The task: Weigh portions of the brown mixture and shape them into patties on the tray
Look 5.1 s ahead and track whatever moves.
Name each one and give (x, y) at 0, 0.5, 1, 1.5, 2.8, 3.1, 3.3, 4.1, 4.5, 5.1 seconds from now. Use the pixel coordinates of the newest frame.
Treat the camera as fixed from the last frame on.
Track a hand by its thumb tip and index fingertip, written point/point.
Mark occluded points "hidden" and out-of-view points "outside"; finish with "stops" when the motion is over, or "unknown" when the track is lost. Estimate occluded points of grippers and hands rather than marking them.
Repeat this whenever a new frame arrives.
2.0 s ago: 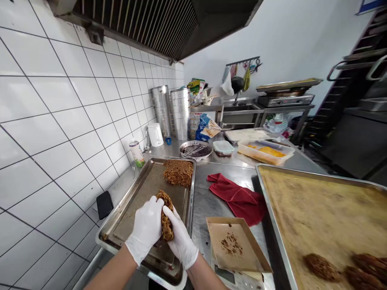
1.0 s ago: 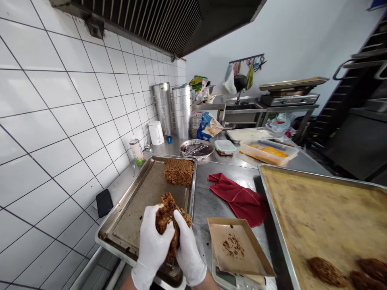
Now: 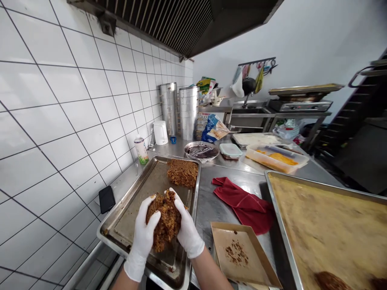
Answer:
large lump of brown mixture: (164, 219) (167, 223) (164, 223) (168, 212) (169, 231) (173, 215) (167, 224) (173, 227) (175, 224) (245, 281)
left hand: (158, 211)/(155, 198) (157, 206)/(158, 198) (162, 222)/(154, 204) (156, 213)/(150, 198) (172, 224)/(165, 213) (159, 212)/(156, 197) (162, 217)/(156, 203) (168, 226)/(160, 208) (165, 216)/(162, 196) (153, 215)/(159, 209)
right hand: (176, 202)/(173, 191) (178, 208)/(177, 199) (175, 213)/(176, 202) (179, 206)/(185, 198) (177, 209)/(174, 208) unknown

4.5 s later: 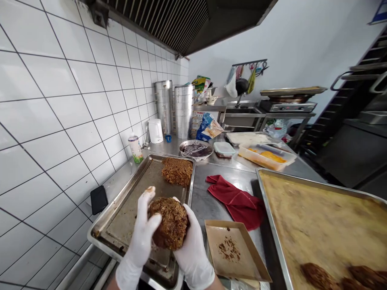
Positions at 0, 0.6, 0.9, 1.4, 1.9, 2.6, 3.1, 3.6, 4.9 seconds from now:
large lump of brown mixture: (169, 223) (238, 276) outside outside outside outside outside outside outside
clump of brown mixture scraps: hidden (150, 227) (156, 221) (156, 233) (152, 236) (165, 244) (155, 212) (177, 229) hidden
left hand: (159, 215)/(155, 195) (147, 214)/(153, 208) (156, 221)/(160, 218) (153, 233)/(156, 233) (149, 239)/(152, 236) (165, 248)/(167, 245) (157, 218)/(161, 216) (178, 237)/(182, 235) (229, 267)/(228, 283)
right hand: (185, 210)/(180, 203) (250, 260)/(242, 243) (224, 275)/(215, 261) (200, 282)/(190, 269) unknown

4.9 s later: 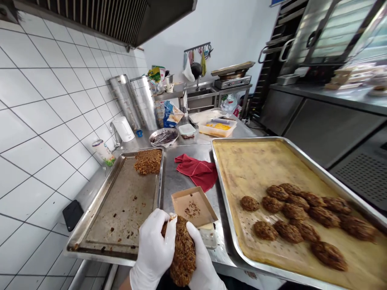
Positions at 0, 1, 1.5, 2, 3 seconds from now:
large lump of brown mixture: (181, 251) outside outside outside outside
left hand: (171, 218)/(172, 229) (251, 267)/(251, 285) outside/(264, 259) outside/(252, 283) (186, 228)/(186, 213)
right hand: (186, 221)/(174, 216) outside/(258, 274) unknown

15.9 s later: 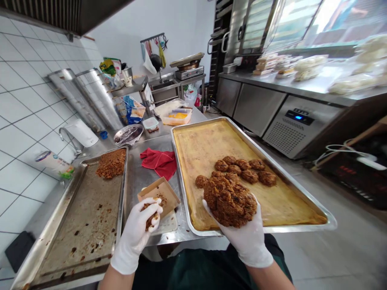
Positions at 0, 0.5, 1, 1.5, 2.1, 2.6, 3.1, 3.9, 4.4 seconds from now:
large lump of brown mixture: hidden (238, 204) (237, 204) (237, 205) (236, 205) (234, 204) (228, 238) (217, 268) (209, 267)
small ball of brown mixture: (152, 214) (163, 206) (167, 214) (173, 194) (193, 163) stops
shallow cardboard tray: (159, 199) (159, 199) (159, 199) (159, 199) (159, 199) (155, 202) (152, 203) stops
left hand: (158, 205)/(157, 204) (165, 195)/(169, 193) (181, 207)/(178, 201) (182, 184)/(183, 187) (183, 175)/(184, 175) (150, 222)/(154, 216) (227, 233)/(216, 207) (204, 262)/(207, 255) (190, 237)/(192, 233)

